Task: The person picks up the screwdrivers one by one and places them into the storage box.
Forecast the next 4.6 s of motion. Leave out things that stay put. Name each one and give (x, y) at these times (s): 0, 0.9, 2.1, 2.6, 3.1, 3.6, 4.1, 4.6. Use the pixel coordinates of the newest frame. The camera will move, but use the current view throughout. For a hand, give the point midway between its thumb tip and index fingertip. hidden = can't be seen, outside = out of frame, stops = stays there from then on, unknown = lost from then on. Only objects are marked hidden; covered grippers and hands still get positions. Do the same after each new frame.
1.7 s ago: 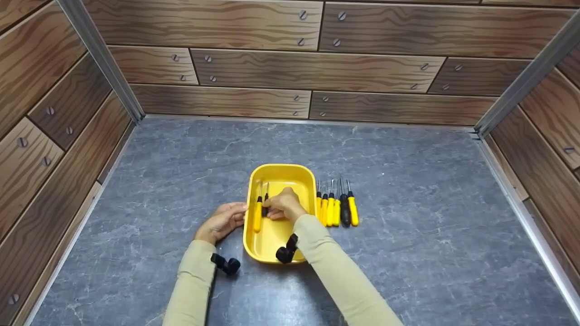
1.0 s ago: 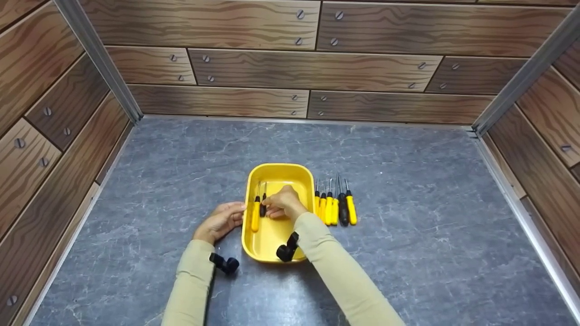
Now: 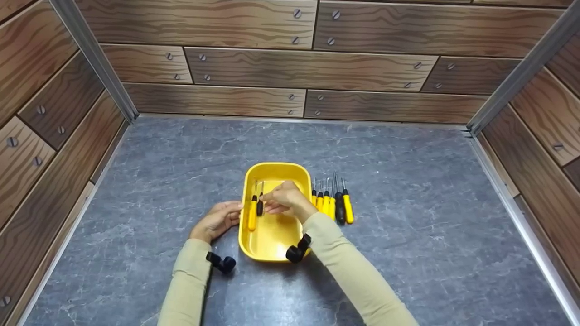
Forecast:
right hand: (272, 204) (281, 206) (311, 204) (321, 203) (335, 201) (351, 204) (359, 207) (357, 209)

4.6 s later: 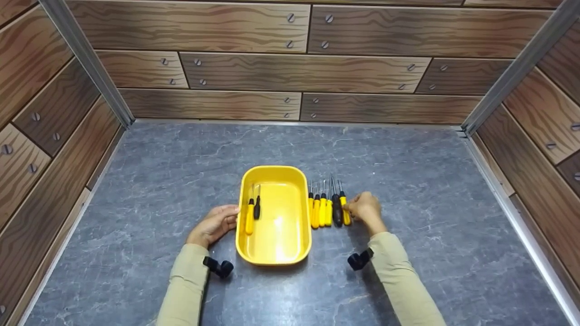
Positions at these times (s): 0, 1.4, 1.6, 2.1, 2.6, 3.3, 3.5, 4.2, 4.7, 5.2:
yellow screwdriver with black collar: (345, 207) (349, 207) (348, 205) (343, 200) (331, 201) (313, 202) (309, 204) (293, 203) (284, 202) (276, 203)
right hand: (354, 211) (354, 208) (354, 207) (348, 200) (337, 201) (319, 202) (314, 205) (300, 203) (292, 202) (284, 203)

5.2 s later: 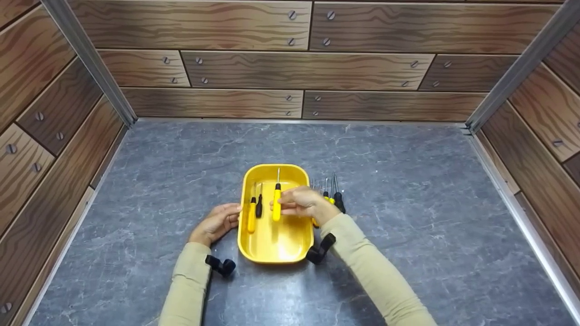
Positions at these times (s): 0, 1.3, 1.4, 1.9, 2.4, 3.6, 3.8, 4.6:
yellow screwdriver with black collar: (277, 202) (269, 208) (269, 207) (269, 211) (268, 212) stops
right hand: (286, 201) (279, 207) (279, 207) (279, 211) stops

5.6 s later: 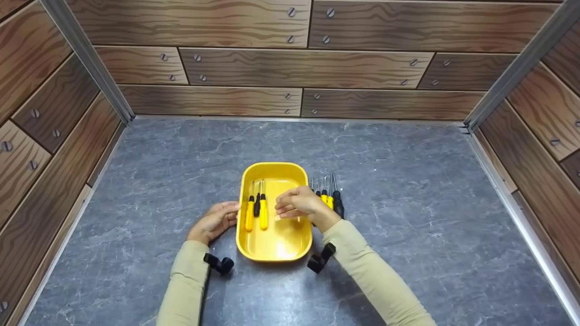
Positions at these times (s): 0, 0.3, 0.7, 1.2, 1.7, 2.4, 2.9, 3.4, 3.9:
right hand: (286, 205) (290, 204) (296, 202) (302, 200) (309, 199) (321, 198) (330, 200) (340, 202) (346, 203)

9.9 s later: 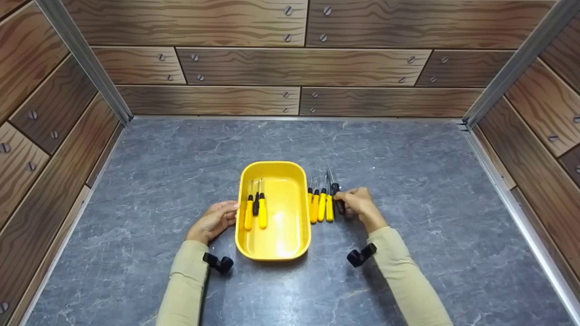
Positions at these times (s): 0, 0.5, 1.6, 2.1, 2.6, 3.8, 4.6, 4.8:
large black screwdriver: (338, 196) (336, 195) (327, 194) (323, 193) (319, 193) (308, 193) (301, 194) (298, 194)
right hand: (344, 202) (342, 201) (334, 199) (330, 199) (326, 199) (315, 198) (308, 199) (306, 200)

